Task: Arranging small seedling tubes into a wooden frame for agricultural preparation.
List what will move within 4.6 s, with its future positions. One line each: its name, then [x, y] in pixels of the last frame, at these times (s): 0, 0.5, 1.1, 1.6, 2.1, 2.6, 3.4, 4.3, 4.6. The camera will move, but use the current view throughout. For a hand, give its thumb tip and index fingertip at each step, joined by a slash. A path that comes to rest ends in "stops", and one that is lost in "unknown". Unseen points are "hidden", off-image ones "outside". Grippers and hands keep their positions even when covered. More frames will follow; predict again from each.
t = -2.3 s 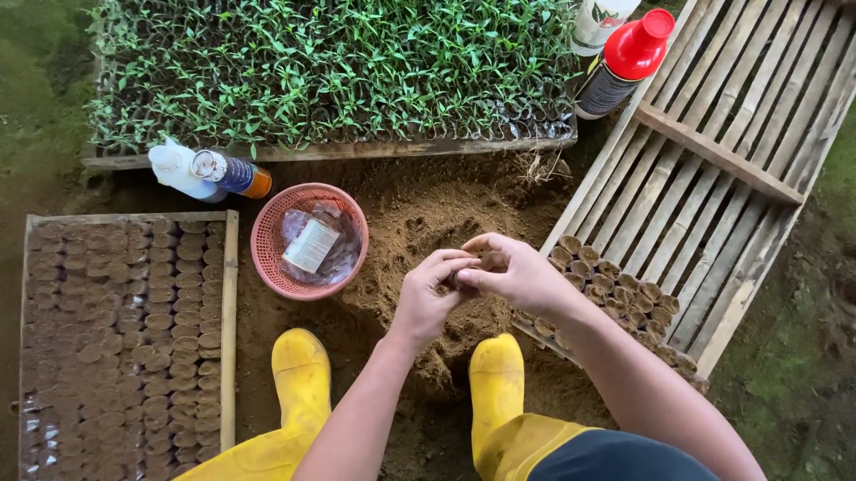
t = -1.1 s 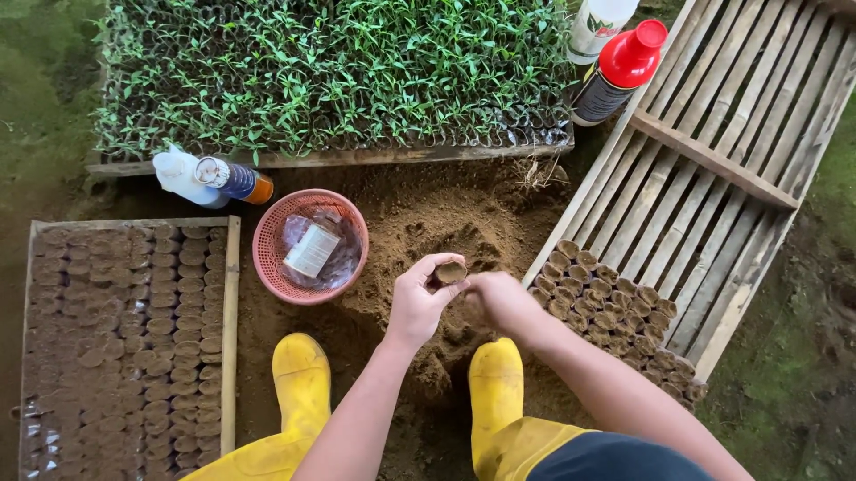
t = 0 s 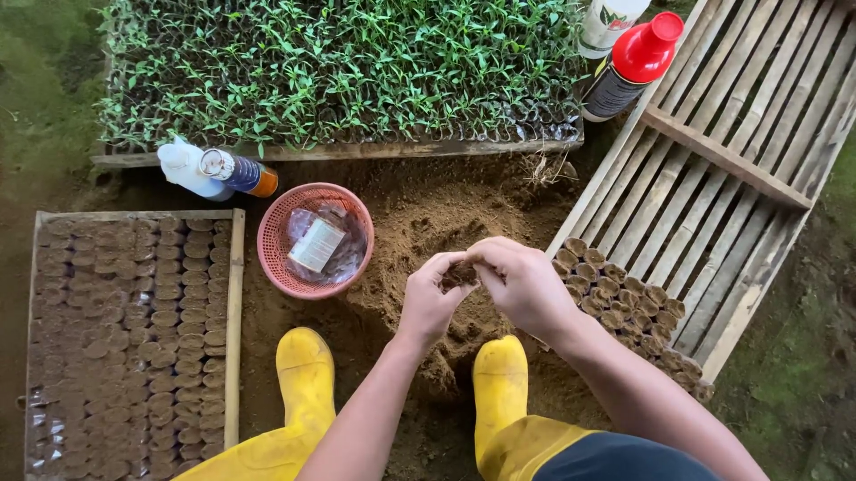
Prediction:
right hand: [477, 268]/[465, 265] [460, 288]/[457, 256] [465, 282]/[461, 252] [463, 279]/[461, 242] [466, 280]/[466, 244] [469, 276]/[465, 244] [466, 275]/[468, 240] [483, 247]/[480, 246] [469, 269]/[468, 246]

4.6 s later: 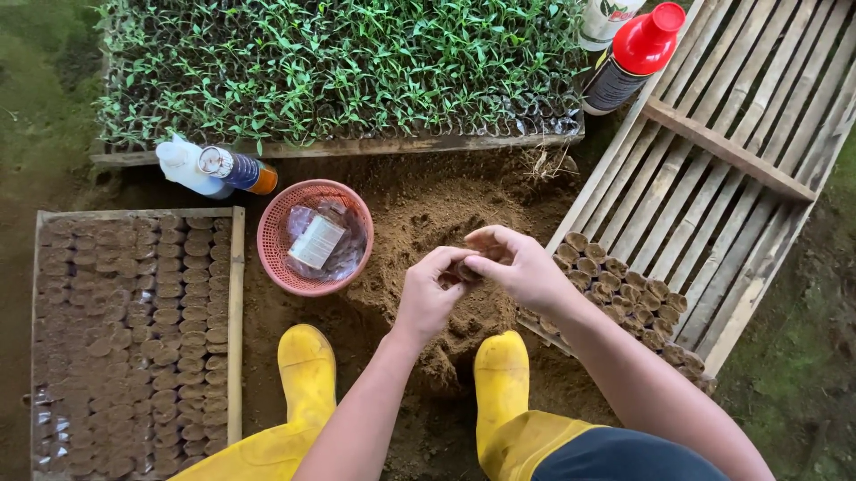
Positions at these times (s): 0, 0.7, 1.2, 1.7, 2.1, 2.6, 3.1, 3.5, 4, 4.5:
soil-filled plastic seedling tube: [463, 271] [469, 274] [479, 266] [497, 263] [541, 247] [626, 230] [595, 231] [590, 229] [586, 231] [584, 233]
left hand: [480, 280]/[478, 257] [488, 285]/[482, 259] [499, 276]/[488, 249] [511, 274]/[509, 246] [554, 267]/[545, 222] [584, 242]/[583, 215] [579, 237]/[578, 215] [575, 244]/[584, 222] [573, 250]/[577, 226] [576, 241]/[576, 217]
right hand: [470, 264]/[468, 241] [476, 260]/[472, 244] [500, 260]/[493, 249] [513, 263]/[511, 261] [557, 245]/[554, 244] [645, 231]/[642, 230] [608, 230]/[605, 229] [602, 224]/[596, 222] [586, 227]/[586, 217] [587, 224]/[589, 220]

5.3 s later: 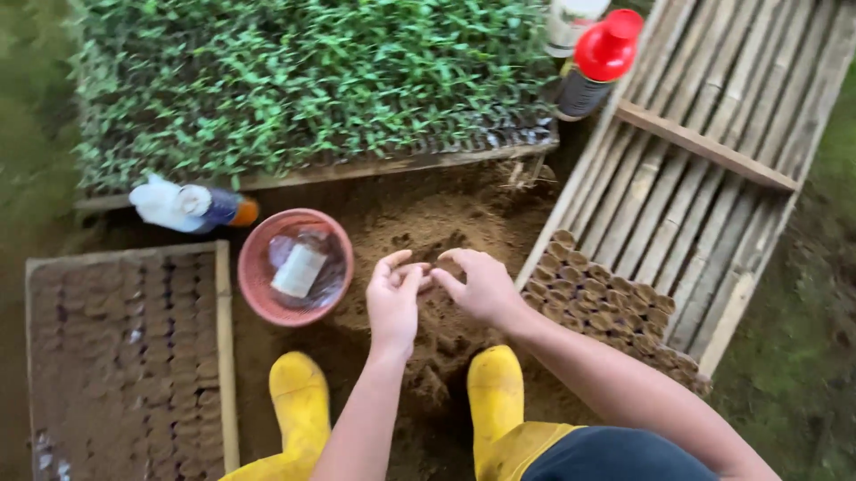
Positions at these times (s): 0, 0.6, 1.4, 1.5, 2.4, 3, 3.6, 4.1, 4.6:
translucent plastic seedling tube: hidden hidden [391, 265] [414, 272] [433, 265] [419, 261] [406, 259] [399, 270] [397, 277]
left hand: [417, 271]/[410, 254] [301, 271]/[290, 260] [378, 293]/[383, 267] [396, 295]/[406, 274] [434, 271]/[433, 271] [419, 272]/[420, 264] [398, 266]/[403, 265] [396, 278]/[403, 277] [403, 285]/[403, 282]
right hand: [436, 273]/[437, 260] [331, 289]/[323, 272] [410, 265]/[380, 242] [425, 277]/[405, 259] [435, 273]/[433, 263] [426, 274]/[423, 270] [423, 262]/[411, 257] [418, 298]/[426, 283] [432, 308]/[423, 305]

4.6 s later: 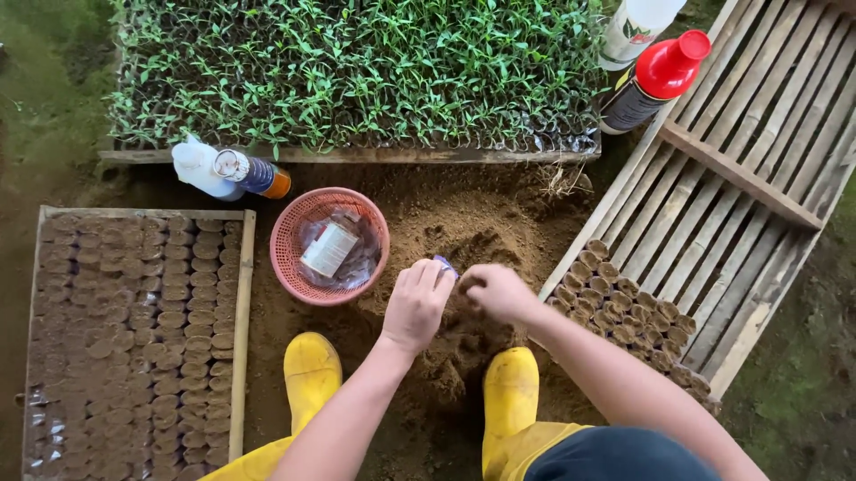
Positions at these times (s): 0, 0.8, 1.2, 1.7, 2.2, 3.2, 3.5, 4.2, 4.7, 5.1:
translucent plastic seedling tube: [444, 266] [448, 263] [449, 265] [449, 270] [471, 279] [457, 290] [460, 290] [472, 292] [477, 296] [483, 299]
left hand: [450, 275]/[449, 272] [451, 284]/[459, 278] [452, 285]/[458, 272] [449, 290]/[454, 277] [483, 300]/[478, 297] [420, 264]/[470, 263] [427, 262]/[472, 270] [446, 259]/[481, 278] [453, 260]/[490, 282] [448, 261]/[488, 285]
right hand: [469, 302]/[459, 298] [473, 272]/[452, 257] [473, 330]/[467, 302] [480, 284]/[466, 278] [478, 282]/[463, 269] [456, 290]/[448, 284] [465, 288]/[466, 282] [476, 295]/[482, 274] [485, 299]/[484, 278] [485, 296]/[485, 281]

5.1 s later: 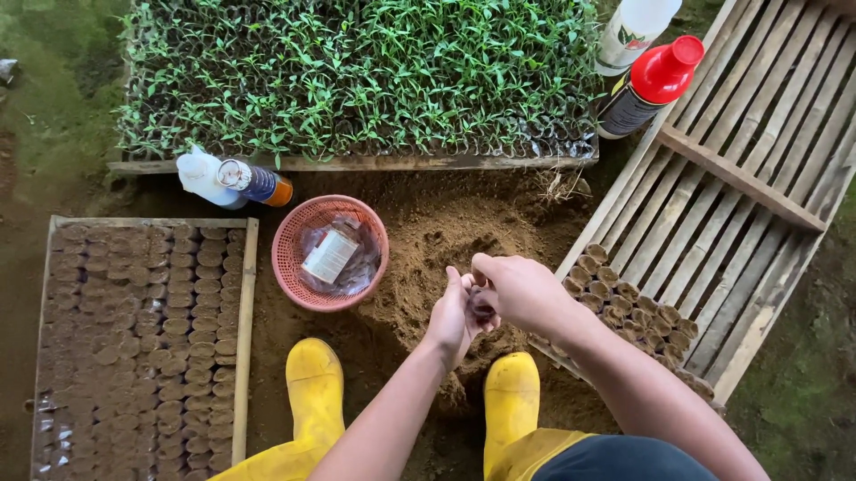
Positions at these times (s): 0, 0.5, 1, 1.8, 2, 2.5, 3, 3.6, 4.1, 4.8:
translucent plastic seedling tube: [479, 303] [474, 296] [460, 296] [450, 292] [452, 296] [462, 293] [473, 296] [466, 298] stops
left hand: [445, 266]/[484, 290] [437, 267]/[479, 282] [416, 263]/[466, 277] [404, 266]/[454, 272] [410, 266]/[459, 274] [423, 265]/[473, 279] [434, 267]/[485, 280] [502, 321]/[488, 282] [498, 313]/[495, 289] [488, 304]/[487, 296]
right hand: [481, 301]/[480, 285] [470, 302]/[479, 283] [464, 315]/[451, 314] [472, 292]/[465, 299] [463, 297]/[452, 306] [469, 301]/[467, 287] [471, 299]/[480, 284] [475, 294]/[475, 287] [465, 301]/[474, 287] [467, 301]/[472, 287]

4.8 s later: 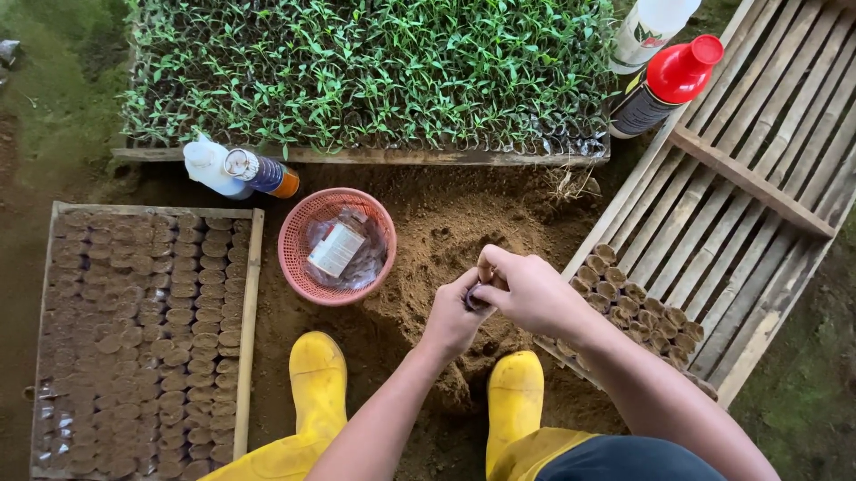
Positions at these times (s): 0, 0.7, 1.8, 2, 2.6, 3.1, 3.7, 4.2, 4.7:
translucent plastic seedling tube: [475, 298] [476, 301] [451, 287] [449, 278] [469, 284] stops
left hand: [497, 301]/[496, 293] [497, 308]/[502, 294] [480, 284]/[472, 271] [474, 284]/[463, 259] [491, 294]/[485, 263] [504, 309]/[503, 277] [495, 296]/[494, 275] [496, 295]/[489, 270] [507, 305]/[498, 275]
right hand: [477, 297]/[482, 284] [475, 305]/[484, 287] [478, 328]/[475, 328] [489, 302]/[486, 304] [485, 282]/[475, 274] [473, 297]/[486, 266] [483, 285]/[482, 251] [481, 284]/[472, 249] [473, 292]/[465, 256]

